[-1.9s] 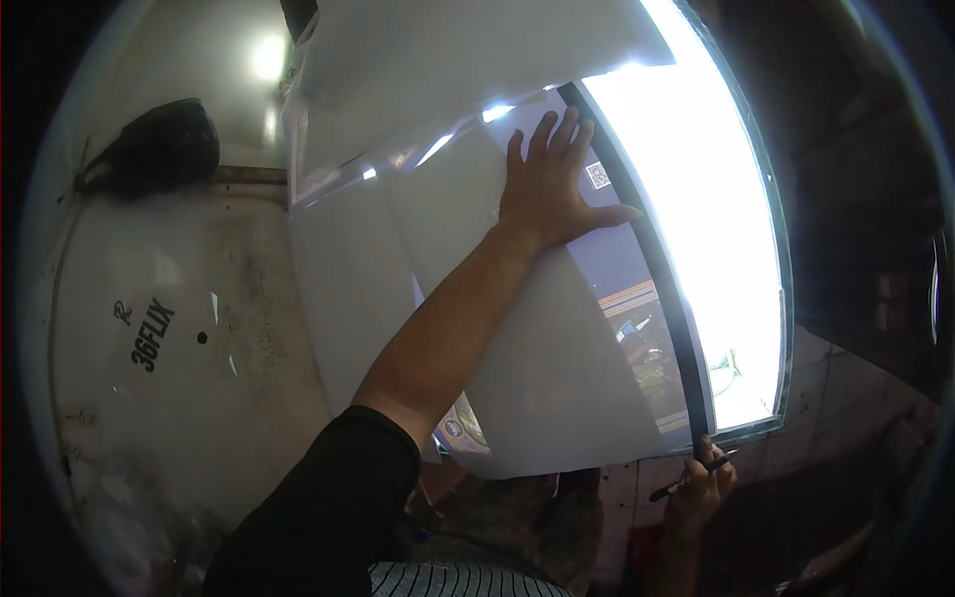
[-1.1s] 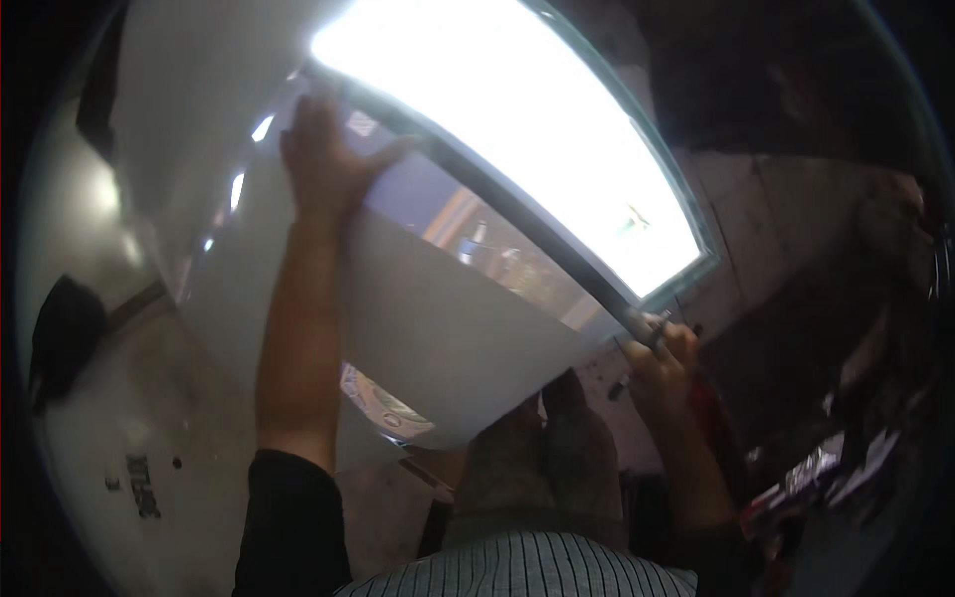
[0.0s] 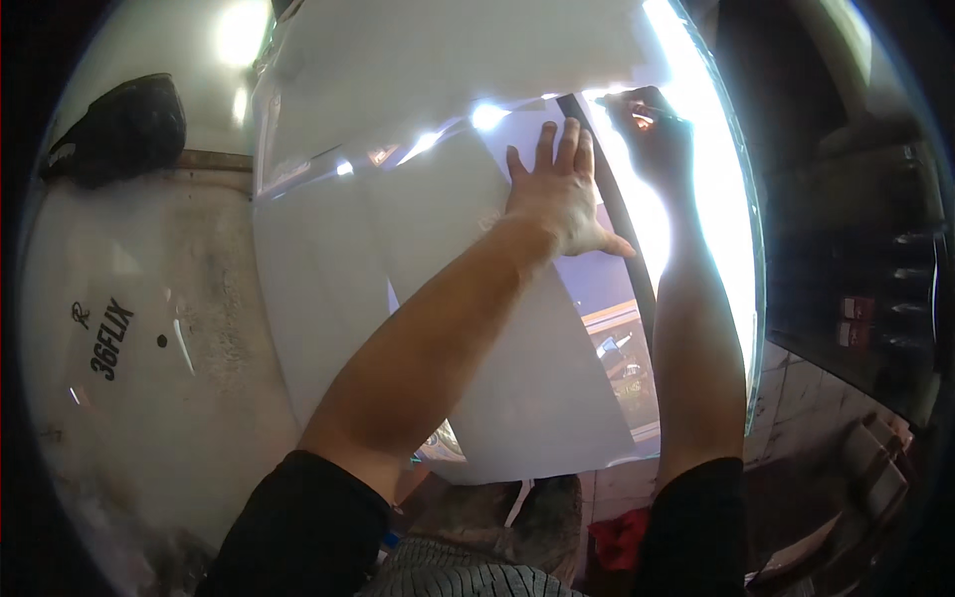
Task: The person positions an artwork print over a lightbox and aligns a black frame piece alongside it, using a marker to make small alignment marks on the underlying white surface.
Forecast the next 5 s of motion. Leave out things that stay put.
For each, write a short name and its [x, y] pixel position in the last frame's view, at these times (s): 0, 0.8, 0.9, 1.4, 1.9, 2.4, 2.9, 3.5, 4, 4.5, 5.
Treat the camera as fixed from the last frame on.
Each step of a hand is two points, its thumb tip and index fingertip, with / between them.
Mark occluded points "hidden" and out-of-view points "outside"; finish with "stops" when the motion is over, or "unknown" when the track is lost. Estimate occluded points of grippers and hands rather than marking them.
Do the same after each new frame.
long black ruler strip: [637, 269] [635, 291] [637, 307] [636, 292] [635, 280] [656, 267] [655, 262] [676, 261] [670, 255] [756, 331] [693, 321]
marker pen: [634, 106] [678, 250] [691, 315] [698, 498] [682, 461] [694, 461] [696, 451] [710, 447] [708, 449] [721, 505] [697, 516]
blue illustrated cover print: [560, 291] [560, 291] [560, 291] [560, 291] [560, 291] [560, 291] [560, 291] [560, 291] [560, 291] [612, 309] [612, 298]
blue illustrated cover print: [477, 313] [477, 313] [477, 313] [477, 313] [483, 321] [478, 313] [464, 304] [458, 321] [337, 334] [324, 307] [324, 307]
right hand: [608, 97]/[612, 94] [644, 236]/[650, 234] [661, 298]/[665, 296] [687, 477]/[694, 476] [667, 442]/[692, 440] [688, 428]/[705, 438] [680, 423]/[700, 432] [690, 422]/[709, 438] [689, 425]/[707, 439] [718, 481]/[720, 487] [694, 498]/[700, 499]

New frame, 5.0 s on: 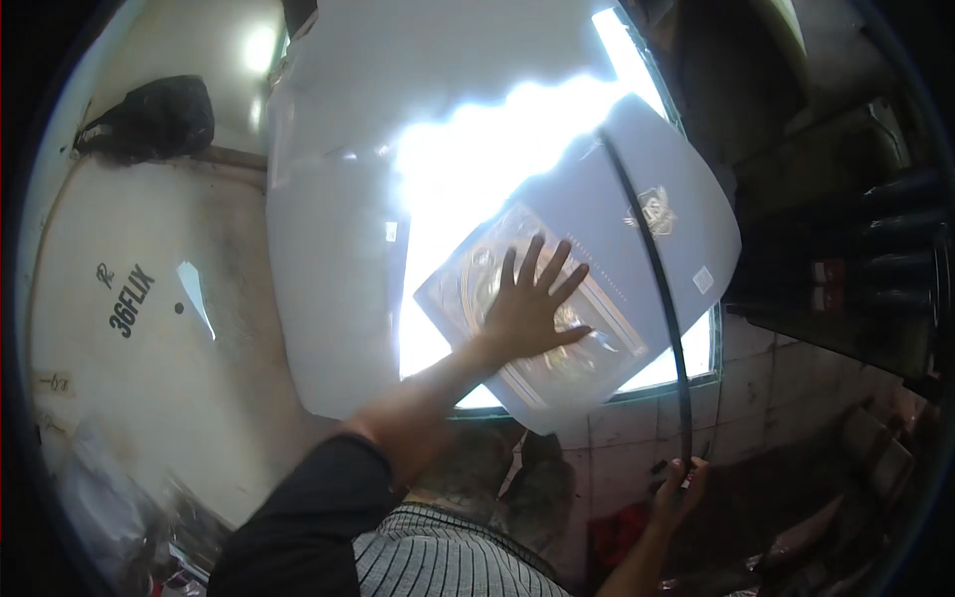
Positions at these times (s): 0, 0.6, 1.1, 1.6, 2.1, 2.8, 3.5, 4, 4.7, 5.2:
long black ruler strip: [664, 291] [612, 301] [598, 303] [598, 302] [596, 306] [599, 302] [592, 302] [591, 307] [591, 309] [581, 311]
marker pen: [686, 478] [635, 468] [626, 472] [627, 467] [626, 468] [622, 466] [619, 458] [610, 466] stops
left hand: [587, 322]/[581, 256] [566, 264]/[574, 216] [568, 222]/[556, 170] [568, 225]/[555, 170] unknown
right hand: [681, 458]/[688, 462] [618, 447]/[635, 449] [606, 451]/[625, 450] [608, 448]/[626, 446] [607, 447]/[624, 446] [609, 443]/[631, 430] [608, 441]/[630, 427] [600, 448]/[621, 426] stops

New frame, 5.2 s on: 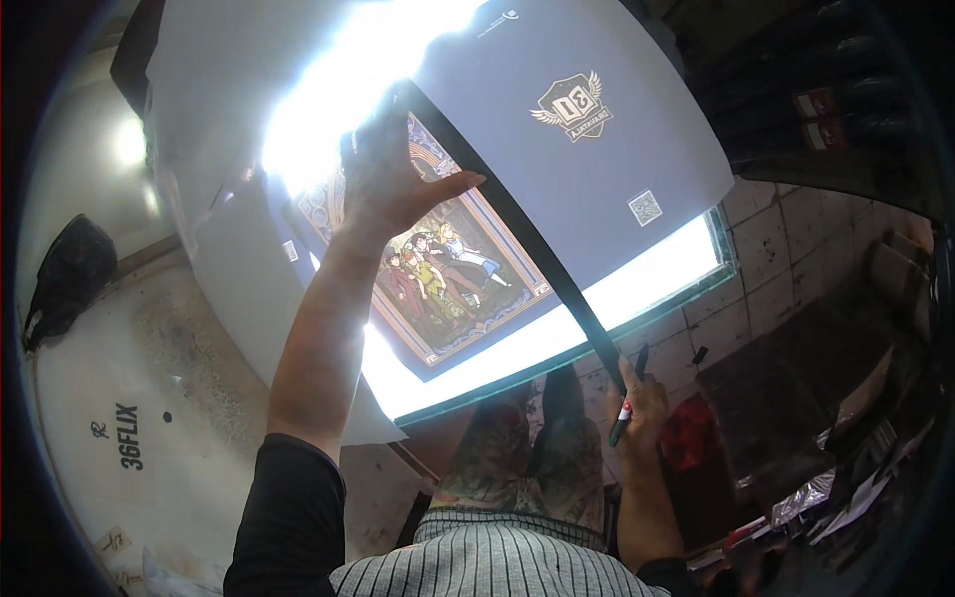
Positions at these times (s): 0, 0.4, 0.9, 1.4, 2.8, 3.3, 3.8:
long black ruler strip: [527, 234] [523, 235] [521, 233] [523, 212] [524, 224] [504, 230] [507, 230]
marker pen: [627, 400] [625, 400] [668, 407] [495, 48] [644, 395] [614, 390] [618, 388]
right hand: [612, 380]/[623, 353] [608, 382]/[621, 354] [652, 385]/[679, 362] [439, 53]/[444, 45] [625, 370]/[646, 351] [595, 374]/[609, 351] [601, 366]/[613, 344]

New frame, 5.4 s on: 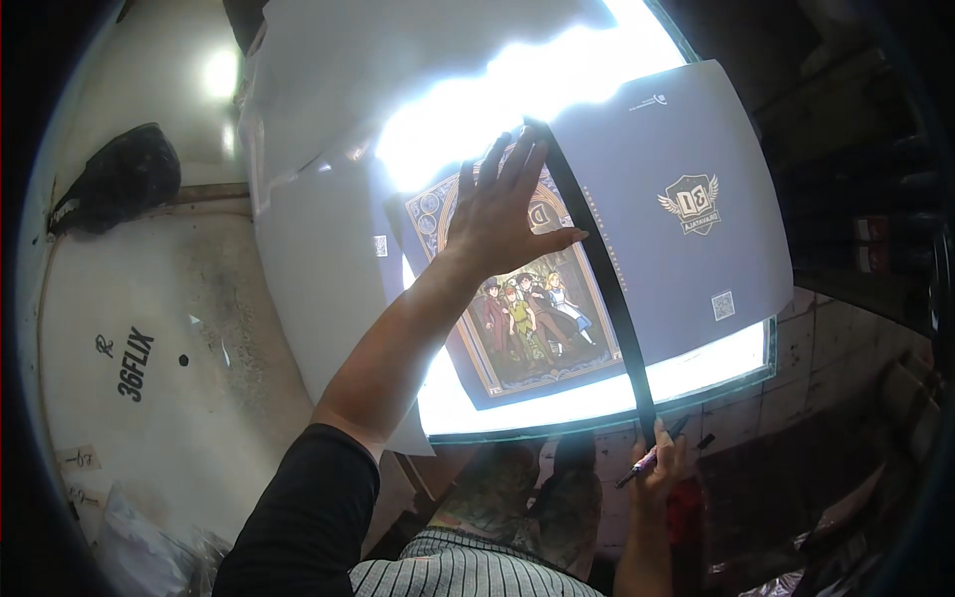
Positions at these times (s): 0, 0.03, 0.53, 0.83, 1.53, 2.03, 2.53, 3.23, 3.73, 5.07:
long black ruler strip: [604, 273] [605, 273] [605, 278] [604, 286] [594, 284] [602, 287] [601, 284] [612, 282] [613, 284] [725, 294]
marker pen: [651, 455] [651, 455] [649, 455] [647, 455] [643, 454] [643, 453] [642, 453] [625, 132] [655, 265] [673, 500]

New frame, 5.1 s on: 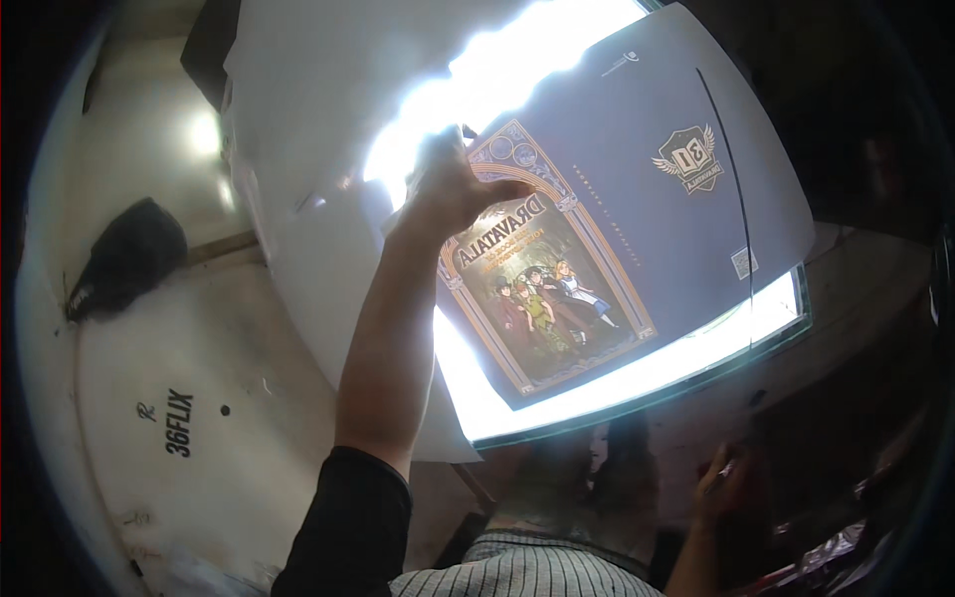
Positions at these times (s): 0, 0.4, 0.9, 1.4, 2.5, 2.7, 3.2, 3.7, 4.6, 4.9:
long black ruler strip: [746, 246] [738, 261] [746, 230] [731, 238] [749, 148] [615, 200] [605, 191] [608, 193] [610, 194] [624, 201]
marker pen: [725, 470] [717, 471] [728, 463] hidden hidden hidden [712, 401] [717, 399] stops
blue illustrated cover print: [604, 221] [608, 221] [564, 165] [397, 32] [369, 50] stops
blue illustrated cover print: [336, 321] [336, 321] [336, 321] [336, 321] [581, 203] [499, 267] [506, 260] [513, 263] stops
left hand: [538, 191]/[468, 133] [540, 190]/[466, 132] [481, 105]/[450, 78] [391, 95]/[353, 86] [562, 115]/[529, 73] [501, 117]/[474, 85] [528, 120]/[483, 74] [544, 126]/[488, 73] [549, 129]/[481, 71] [555, 131]/[491, 71]
right hand: [725, 445]/[729, 446] [718, 444]/[724, 442] [729, 447]/[740, 424] [721, 450]/[733, 442] [740, 406]/[739, 398] [689, 385]/[672, 380] [696, 376]/[700, 371] [721, 382]/[711, 361] [710, 374]/[713, 360] [701, 380]/[717, 367]

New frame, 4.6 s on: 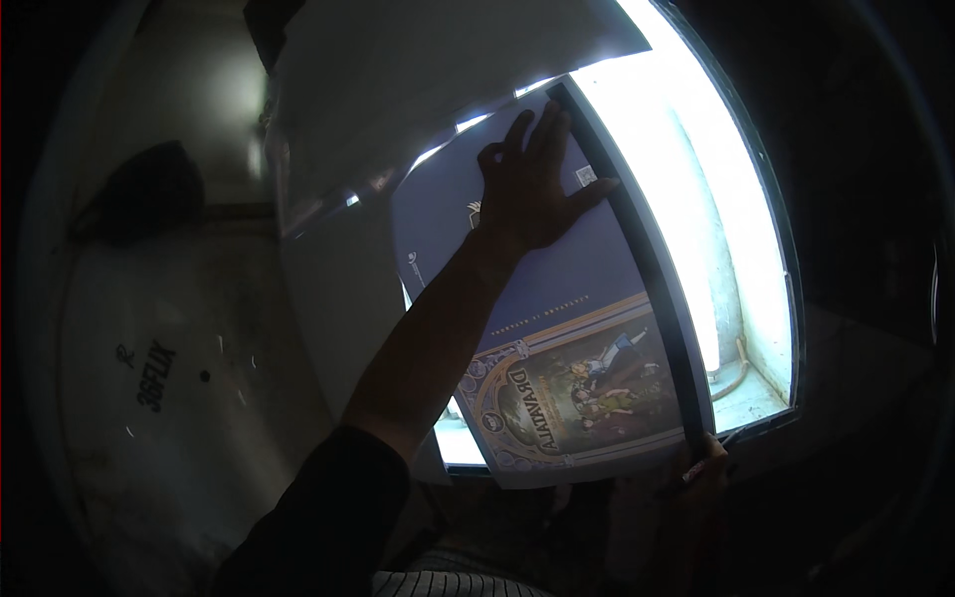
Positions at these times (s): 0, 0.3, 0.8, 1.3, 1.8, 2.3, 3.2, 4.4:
long black ruler strip: [648, 261] [659, 270] [656, 315] [643, 308] [655, 314] [643, 297] [643, 271] [646, 295]
marker pen: [697, 467] [700, 469] [696, 478] [694, 476] [692, 477] [686, 475] [697, 487] [688, 480]
left hand: [608, 184]/[558, 108] [612, 187]/[566, 111] [586, 159]/[554, 94] unknown
right hand: [695, 445]/[700, 432] [686, 449]/[702, 439] [675, 461]/[691, 453] [677, 460]/[692, 454] [681, 462]/[690, 456] [680, 466]/[688, 458] [697, 463]/[700, 464] [685, 467]/[692, 457]

